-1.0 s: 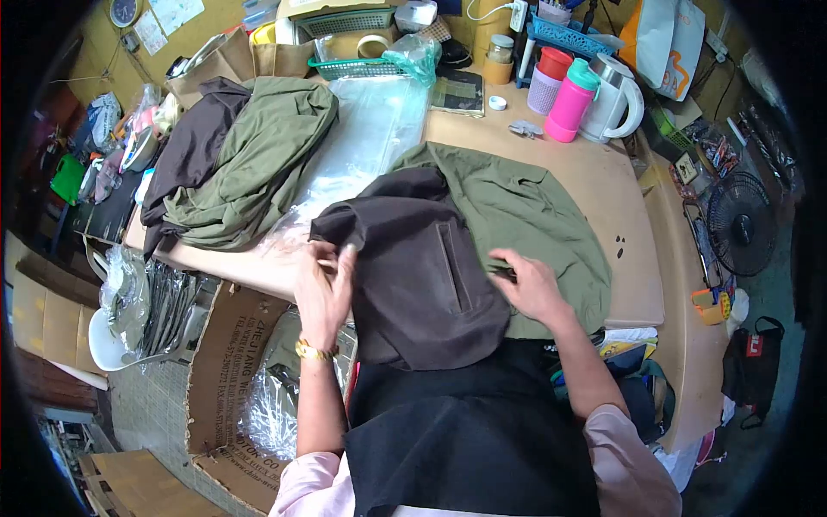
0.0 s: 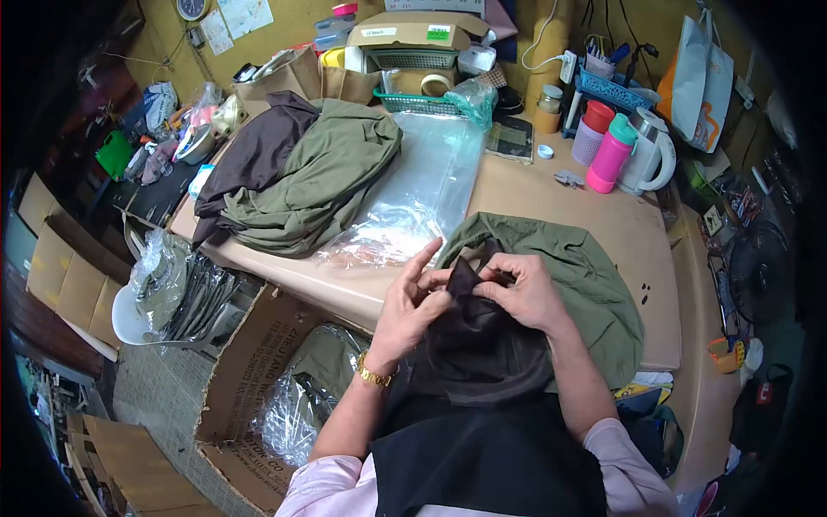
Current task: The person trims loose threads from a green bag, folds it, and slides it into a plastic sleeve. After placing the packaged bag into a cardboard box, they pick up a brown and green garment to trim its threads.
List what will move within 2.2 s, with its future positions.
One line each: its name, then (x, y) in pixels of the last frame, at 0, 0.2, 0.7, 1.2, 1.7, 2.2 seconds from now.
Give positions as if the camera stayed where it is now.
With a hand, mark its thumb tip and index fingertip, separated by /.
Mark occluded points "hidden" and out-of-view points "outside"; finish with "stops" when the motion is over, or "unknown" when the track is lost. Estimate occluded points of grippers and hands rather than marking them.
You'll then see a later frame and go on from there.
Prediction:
left hand: (451, 290)/(436, 239) (457, 277)/(462, 269) (421, 287)/(433, 294) (442, 287)/(455, 299) (461, 298)/(471, 309) (479, 307)/(461, 276)
right hand: (478, 285)/(484, 277) (470, 300)/(477, 282) (480, 305)/(489, 292) (487, 309)/(486, 285) (492, 287)/(502, 266) (534, 225)/(528, 230)

